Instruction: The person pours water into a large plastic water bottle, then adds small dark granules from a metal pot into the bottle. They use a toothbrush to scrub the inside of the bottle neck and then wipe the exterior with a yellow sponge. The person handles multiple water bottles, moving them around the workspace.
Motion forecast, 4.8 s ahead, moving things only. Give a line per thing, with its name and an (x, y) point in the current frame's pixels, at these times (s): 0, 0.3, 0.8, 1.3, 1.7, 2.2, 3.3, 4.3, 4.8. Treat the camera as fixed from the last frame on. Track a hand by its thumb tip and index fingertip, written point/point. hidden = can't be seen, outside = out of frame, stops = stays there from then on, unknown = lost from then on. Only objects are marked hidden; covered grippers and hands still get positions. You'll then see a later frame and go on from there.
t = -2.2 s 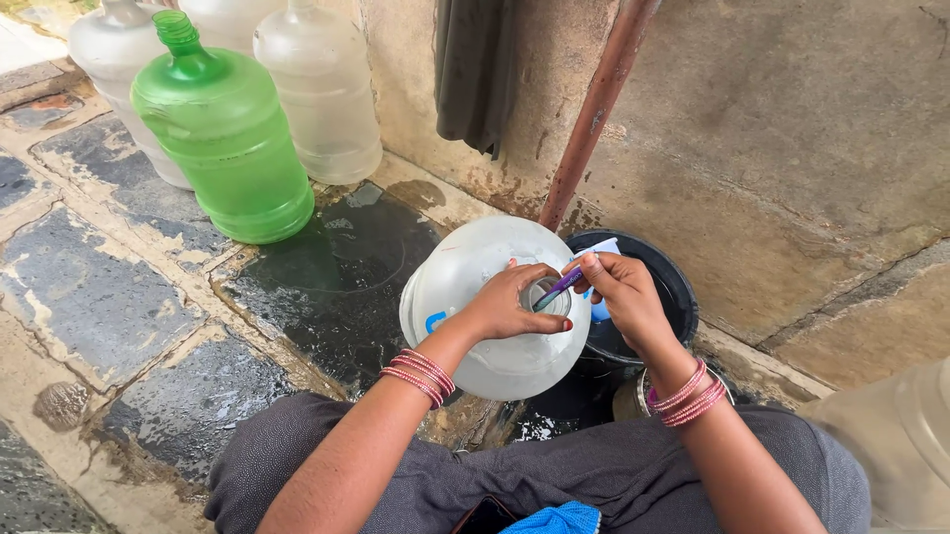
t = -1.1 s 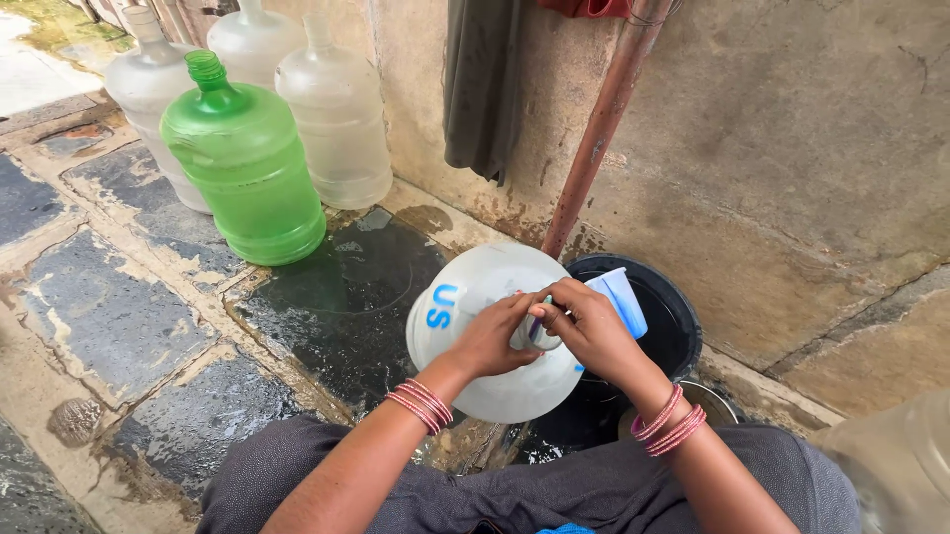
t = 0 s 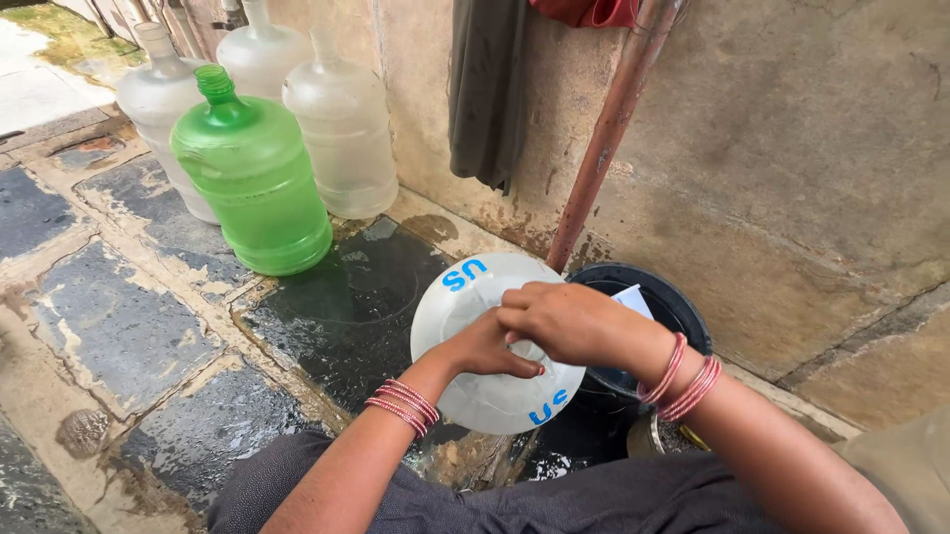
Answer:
clear water bottle with blue US lettering: (497, 343) (497, 341) (491, 323) (482, 339) (485, 337) (497, 339) (487, 340) (497, 330) (499, 331)
purple toothbrush: (538, 310) (536, 306) (533, 300) (530, 310) (528, 317) hidden (529, 317) (565, 306) (563, 309)
left hand: (537, 375)/(541, 334) (537, 374)/(538, 342) (534, 334)/(514, 290) (525, 356)/(530, 290) (532, 355)/(529, 312) (538, 365)/(538, 324) (533, 351)/(530, 298) (549, 344)/(537, 308) (552, 350)/(539, 313)
right hand: (520, 345)/(523, 332) (503, 340)/(519, 331) (544, 273)/(536, 291) (542, 301)/(531, 299) (540, 302)/(527, 309) (518, 351)/(520, 341) (533, 299)/(532, 302) (583, 285)/(577, 288) (582, 290)/(578, 293)

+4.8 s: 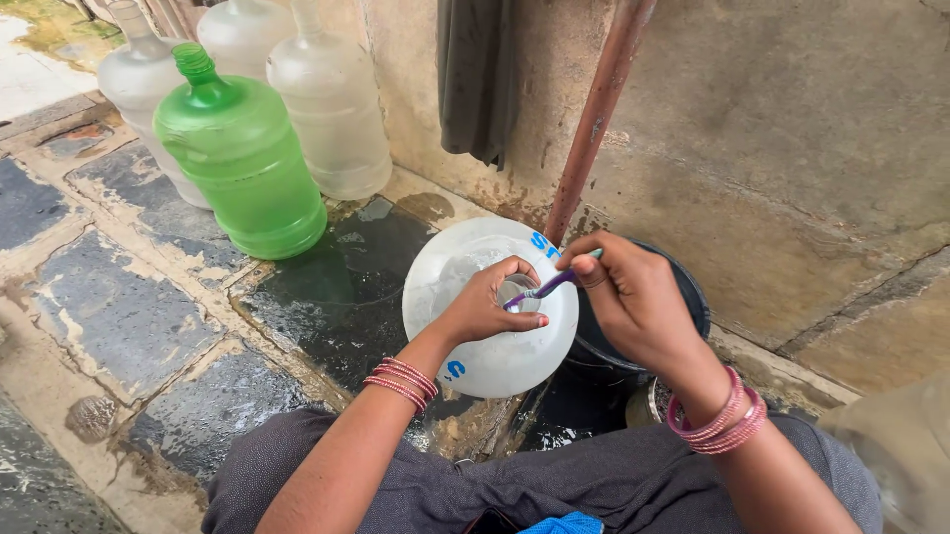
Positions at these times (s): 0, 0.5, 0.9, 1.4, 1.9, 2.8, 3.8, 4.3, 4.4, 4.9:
clear water bottle with blue US lettering: (491, 307) (489, 305) (496, 311) (504, 307) (499, 310) (496, 306) (509, 313) (484, 320) (482, 321) (473, 323)
purple toothbrush: (552, 283) (549, 286) (545, 293) (526, 294) (523, 295) (517, 295) (531, 298) (534, 303) (529, 303) (523, 302)
left hand: (545, 325)/(533, 288) (541, 327)/(535, 290) (543, 338)/(545, 297) (536, 324)/(530, 273) (548, 335)/(547, 284) (540, 328)/(541, 287) (558, 338)/(535, 266) (540, 342)/(555, 262) (552, 346)/(557, 269) (549, 334)/(552, 291)
right hand: (572, 263)/(568, 266) (565, 267)/(561, 269) (555, 278)/(552, 275) (520, 297)/(525, 290) (523, 284)/(529, 285) (515, 285)/(513, 278) (524, 290)/(524, 288) (533, 292)/(535, 289) (529, 291)/(534, 290) (531, 283)/(534, 283)

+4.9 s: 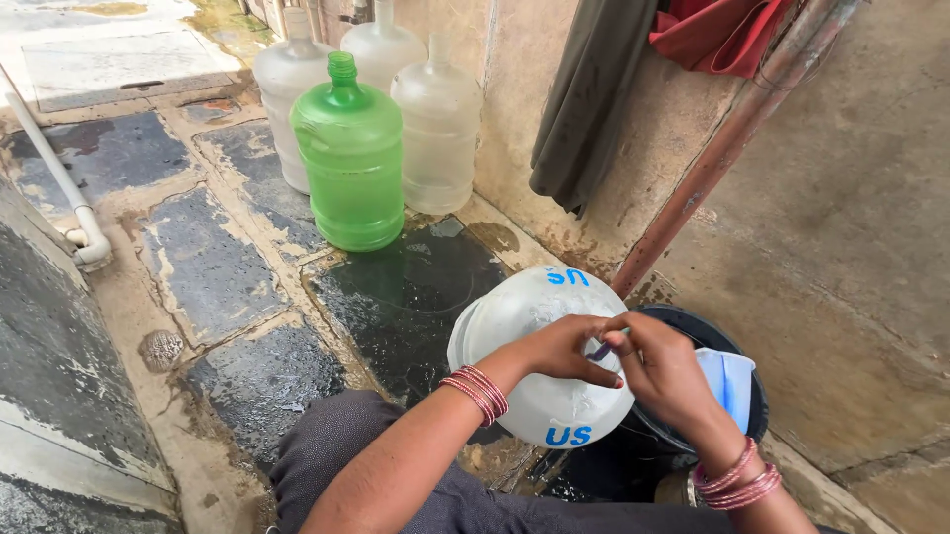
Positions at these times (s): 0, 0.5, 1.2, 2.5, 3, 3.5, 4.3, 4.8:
purple toothbrush: (604, 349) (608, 355) (618, 345) (649, 343) (612, 343) (608, 348) (641, 338) (648, 339)
left hand: (618, 387)/(628, 346) (617, 388)/(627, 352) (620, 362)/(614, 314) (614, 375)/(617, 332) (608, 364)/(606, 325) (608, 369)/(606, 330) (614, 365)/(614, 322) (613, 367)/(616, 324)
right hand: (618, 332)/(619, 333) (624, 341)/(619, 338) (619, 338)/(619, 332) (662, 321)/(657, 319) (621, 330)/(622, 326) (610, 334)/(610, 329) (656, 323)/(652, 319) (666, 321)/(661, 320)

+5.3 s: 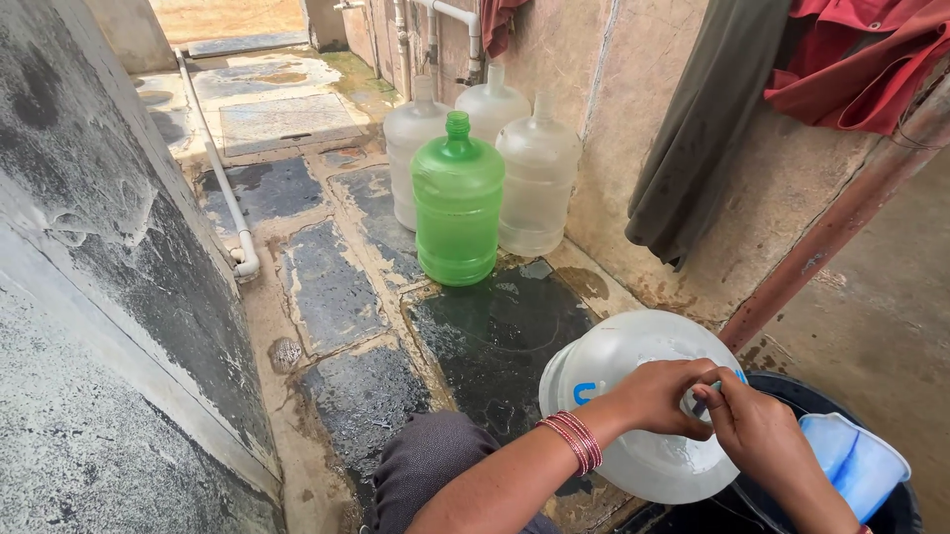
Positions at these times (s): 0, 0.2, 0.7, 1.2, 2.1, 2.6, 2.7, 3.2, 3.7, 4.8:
clear water bottle with blue US lettering: (643, 405) (641, 405) (642, 405) (643, 404) (663, 406) (652, 378) (650, 376) (627, 352) (622, 349) (607, 352)
purple toothbrush: (704, 395) (702, 397) (701, 399) (704, 400) (727, 403) (935, 455) (914, 502) outside stops
yellow sponge: hidden hidden hidden hidden hidden outside outside outside outside (633, 293)
left hand: (707, 435)/(710, 393) (707, 432)/(710, 391) (712, 431)/(710, 391) (712, 430)/(711, 390) (699, 445)/(713, 386) (676, 400)/(680, 355) (673, 391)/(676, 344) (648, 361)/(650, 316) (622, 355)/(619, 309) (612, 333)/(609, 319)
right hand: (702, 393)/(709, 384) (697, 393)/(709, 386) (681, 400)/(702, 392) (680, 404)/(700, 390) (704, 403)/(718, 392) (912, 440)/(941, 447) (889, 502)/(912, 504) outside outside (628, 301)/(638, 280)

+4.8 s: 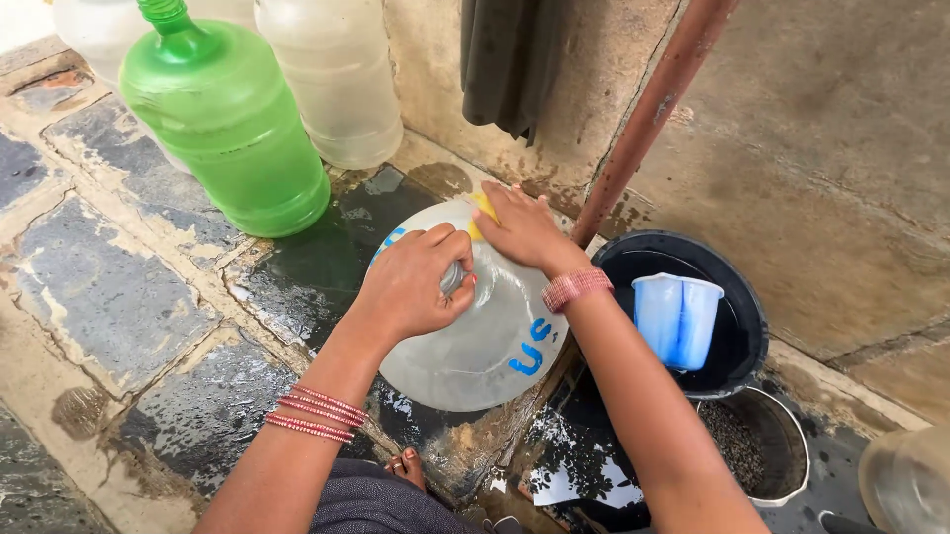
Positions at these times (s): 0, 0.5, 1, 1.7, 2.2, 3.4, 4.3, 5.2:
clear water bottle with blue US lettering: (468, 307) (454, 308) (431, 305) (430, 309) (420, 288) (394, 290) (385, 331) (398, 365)
yellow sponge: (481, 214) (483, 310) (497, 252) (453, 333) (432, 327) (427, 338) (469, 284) (540, 397)
left hand: (468, 281)/(459, 265) (433, 294)/(428, 278) (400, 268)/(390, 261) (427, 270)/(411, 261) (460, 268)/(418, 238) (346, 253)/(325, 239) (307, 300)/(293, 286) (324, 289)/(303, 294)
right hand: (481, 218)/(487, 186) (460, 339)/(448, 293) (495, 253)/(489, 227) (446, 337)/(457, 283) (394, 362)/(418, 305) (406, 365)/(426, 315) (485, 282)/(477, 270) (549, 360)/(527, 360)

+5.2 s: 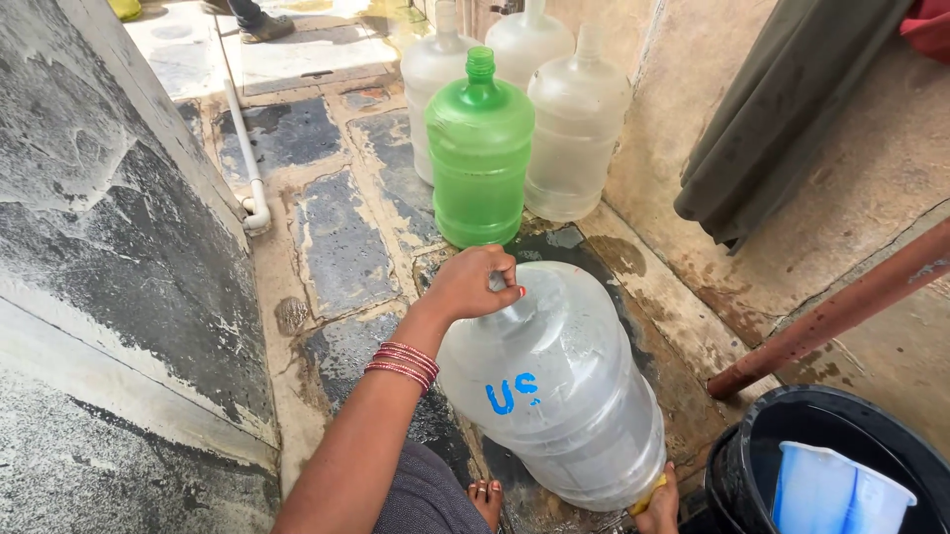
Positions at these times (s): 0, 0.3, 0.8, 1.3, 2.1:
clear water bottle with blue US lettering: (551, 383) (553, 388) (563, 388) (582, 373) (606, 381)
yellow sponge: (649, 494) (652, 502) (687, 445) (667, 353) outside
left hand: (520, 294)/(503, 291) (521, 293)/(504, 289) (526, 290)/(511, 285) (548, 291)/(534, 285) (627, 323)/(599, 310)
right hand: (672, 462)/(646, 451) (677, 459)/(650, 444) (693, 445)/(672, 441) (650, 383)/(667, 343) outside

